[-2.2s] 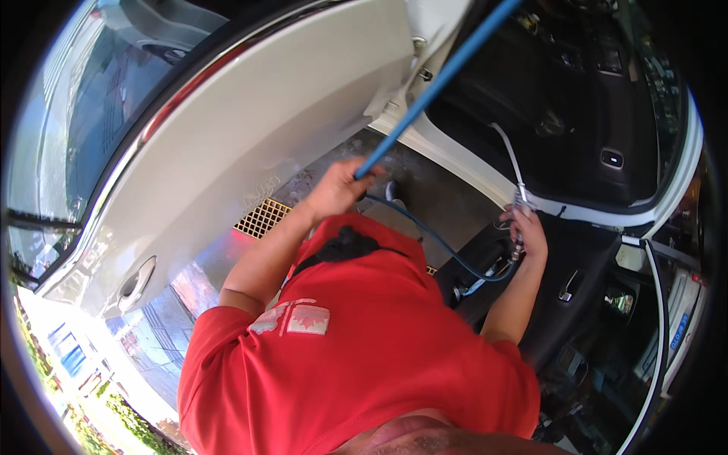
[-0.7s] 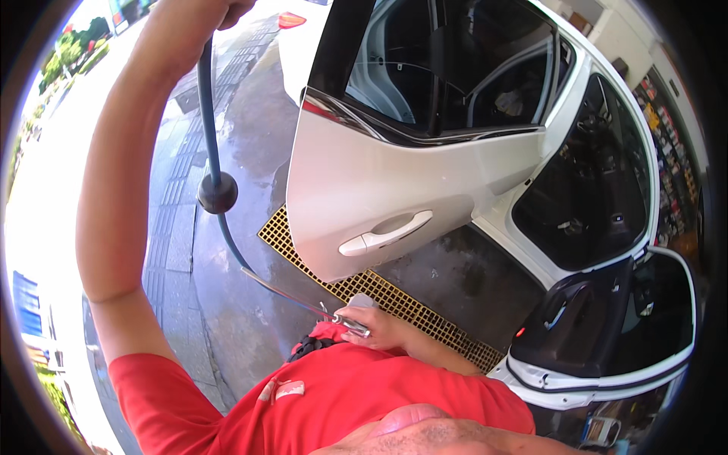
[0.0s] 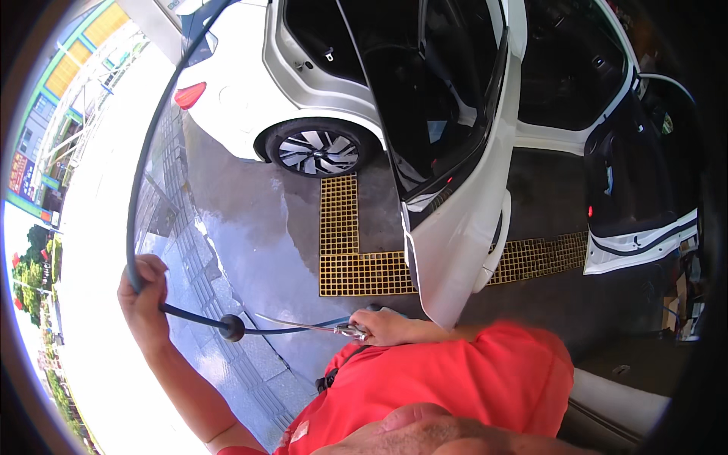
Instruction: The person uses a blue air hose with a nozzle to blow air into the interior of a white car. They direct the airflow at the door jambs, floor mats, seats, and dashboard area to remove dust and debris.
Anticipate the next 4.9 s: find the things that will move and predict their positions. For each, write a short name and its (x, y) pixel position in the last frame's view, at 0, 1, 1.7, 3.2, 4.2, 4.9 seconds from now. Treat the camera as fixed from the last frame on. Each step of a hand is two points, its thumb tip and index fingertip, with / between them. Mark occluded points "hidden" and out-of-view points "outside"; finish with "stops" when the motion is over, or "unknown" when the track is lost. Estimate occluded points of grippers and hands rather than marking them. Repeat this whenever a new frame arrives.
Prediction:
blue air hose: (176, 312) (233, 82) (246, 82) (266, 59) (265, 62) (256, 64)
metal air blow gun with long nozzle: (348, 331) (315, 56) (465, 1) (419, 83) (396, 22) (331, 43)
left hand: (162, 278)/(153, 280) (241, 89)/(246, 85) (255, 86)/(257, 84) (280, 65)/(282, 60) (277, 65)/(280, 61) (268, 65)/(270, 64)
right hand: (361, 342)/(359, 325) (305, 87)/(313, 68) (460, 4)/(468, 7) (422, 87)/(425, 90) (398, 32)/(397, 37) (341, 41)/(343, 43)

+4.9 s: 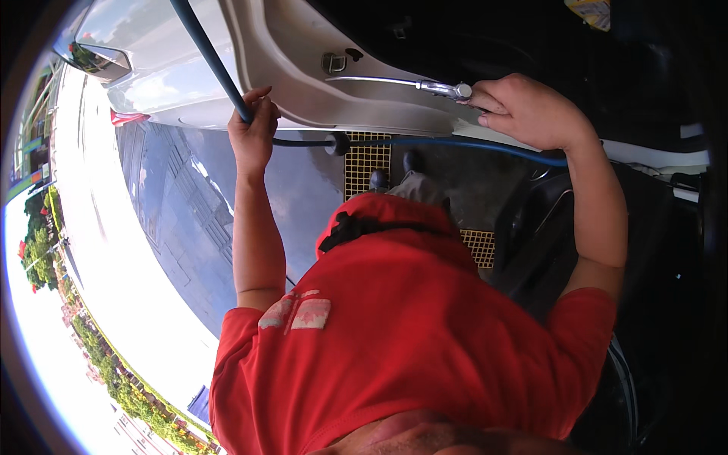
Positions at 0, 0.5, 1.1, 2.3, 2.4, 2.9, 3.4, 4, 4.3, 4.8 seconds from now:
blue air hose: (237, 100) (264, 96) (283, 82) (335, 42) (335, 42) (344, 38) (338, 39) (344, 42) (322, 51) (337, 37)
metal air blow gun with long nozzle: (453, 91) (501, 112) (542, 143) (470, 19) (468, 19) (529, 70) (513, 47) (525, 22) (511, 91) (627, 240)
left hand: (268, 102)/(272, 90) (291, 101)/(296, 89) (319, 87)/(324, 75) (289, 8)/outside (293, 9)/outside (290, 13)/outside (291, 17)/(277, 1) (293, 8)/(255, 0) (286, 10)/(254, 0) (316, 7)/outside
right hand: (488, 119)/(484, 110) (511, 142)/(516, 145) (539, 163)/(541, 171) (472, 37)/(475, 43) (476, 34)/(479, 40) (526, 84)/(528, 85) (516, 56)/(518, 59) (524, 34)/(524, 40) (509, 101)/(512, 109) (611, 220)/(601, 243)

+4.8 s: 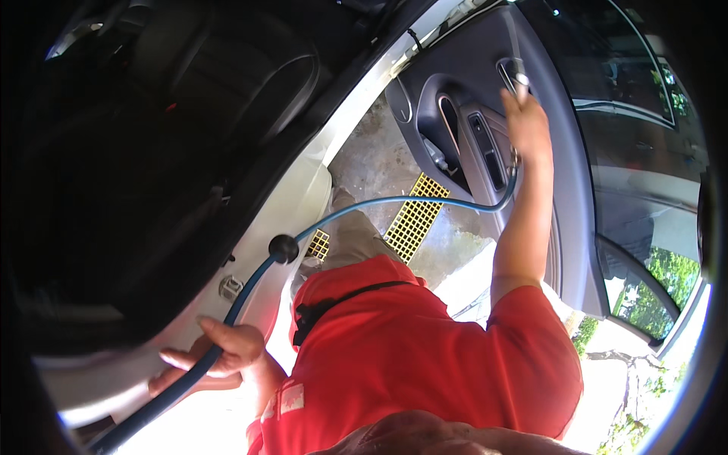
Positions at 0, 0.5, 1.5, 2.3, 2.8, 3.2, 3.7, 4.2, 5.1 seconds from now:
blue air hose: (233, 314) (191, 341) (195, 305) (187, 289) (183, 268) (185, 286) (163, 294) (235, 354) (231, 350)
metal air blow gun with long nozzle: (521, 84) (422, 99) (436, 193) (504, 253) (494, 355) (541, 402) (514, 345) (492, 317) (436, 231)
left hand: (193, 321)/(158, 343) (193, 293)/(159, 310) (208, 283)/(170, 276) (212, 283)/(172, 272) (206, 272)/(174, 259) (208, 281)/(176, 272) (188, 291)/(155, 279) (211, 360)/(195, 349) (204, 338)/(186, 327)
right hand: (498, 93)/(507, 108) (411, 107)/(420, 120) (419, 198)/(430, 209) (485, 258)/(484, 261) (475, 372)/(484, 361) (532, 393)/(526, 389) (509, 349)/(500, 348) (482, 317)/(477, 316) (431, 243)/(432, 236)

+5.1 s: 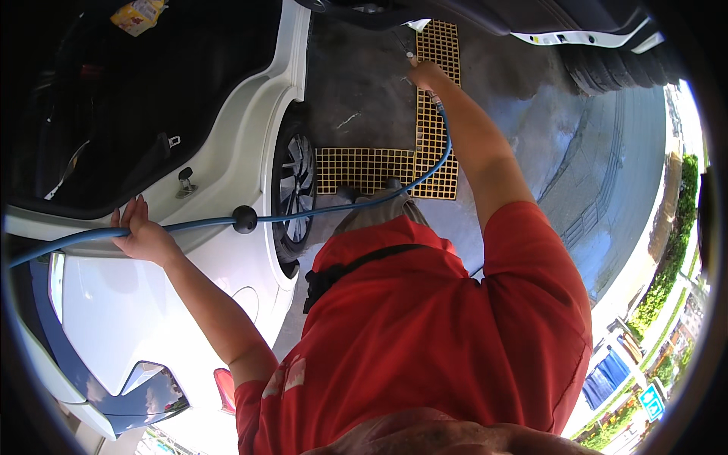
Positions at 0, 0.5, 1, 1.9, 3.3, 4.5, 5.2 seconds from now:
blue air hose: (171, 227) (163, 223) (170, 218) (193, 229) (197, 217) (172, 201) (165, 205)
metal air blow gun with long nozzle: (413, 61) (371, 33) (328, 10) outside outside outside outside
left hand: (132, 210)/(121, 206) (136, 225)/(122, 220) (141, 242)/(123, 243) (160, 265)/(148, 262) (151, 250)/(140, 253) (133, 236)/(119, 242) (139, 241)/(122, 243)
right hand: (414, 74)/(416, 71) (375, 42)/(383, 40) (328, 17)/(340, 16) outside outside outside outside

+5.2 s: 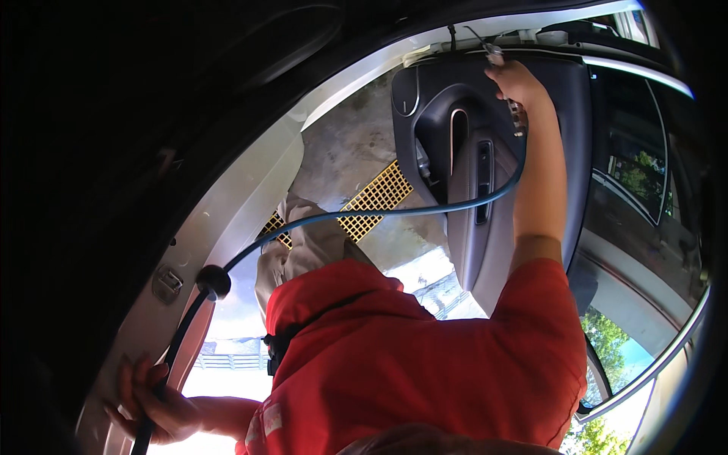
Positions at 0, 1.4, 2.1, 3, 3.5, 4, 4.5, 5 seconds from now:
blue air hose: (174, 347) (163, 368) (163, 368) (160, 371) (169, 365) outside (292, 443) (265, 441)
metal air blow gun with long nozzle: (495, 56) (379, 79) (429, 53) (418, 102) (387, 209) (313, 271) (289, 242) (271, 260)
left hand: (132, 392)/(100, 393) (123, 382)/(88, 383) (121, 378)/(87, 381) (121, 374)/(85, 371) (123, 370)/(84, 354) outside (305, 431)/(306, 435) (279, 429)/(281, 431)
right hand: (490, 75)/(494, 74) (379, 88)/(380, 87) (424, 61)/(423, 61) (416, 116)/(425, 118) (382, 230)/(397, 229) (332, 282)/(336, 271) (296, 253)/(300, 245) (272, 270)/(279, 272)

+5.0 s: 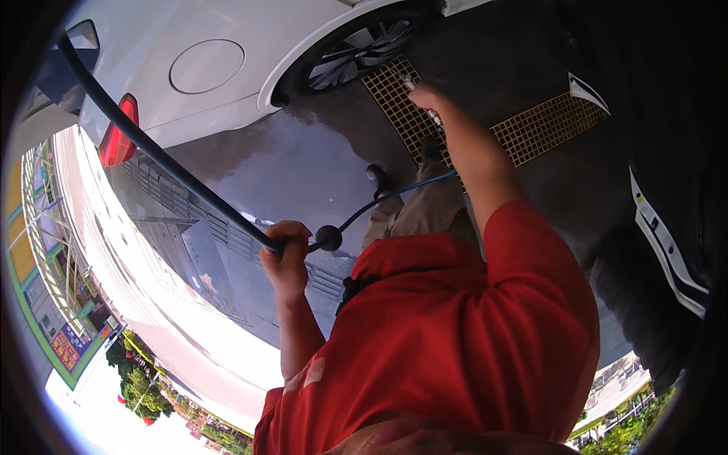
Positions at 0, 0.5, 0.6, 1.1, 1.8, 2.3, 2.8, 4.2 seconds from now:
blue air hose: (259, 235) (248, 236) (253, 217) (278, 273) (205, 357) (206, 333) (226, 298) (453, 414)
metal air blow gun with long nozzle: (409, 83) (360, 100) (377, 110) (347, 138) hidden hidden (372, 199) (601, 300)
left hand: (298, 239)/(297, 234) (271, 247)/(276, 244) (272, 247)/(276, 244) (292, 294)/(292, 296) (224, 354)/(214, 360) (222, 334)/(214, 337) (250, 312)/(249, 322) outside
right hand: (407, 95)/(414, 103) (365, 123)/(373, 120) (380, 123)/(388, 122) (360, 165)/(371, 155) unknown

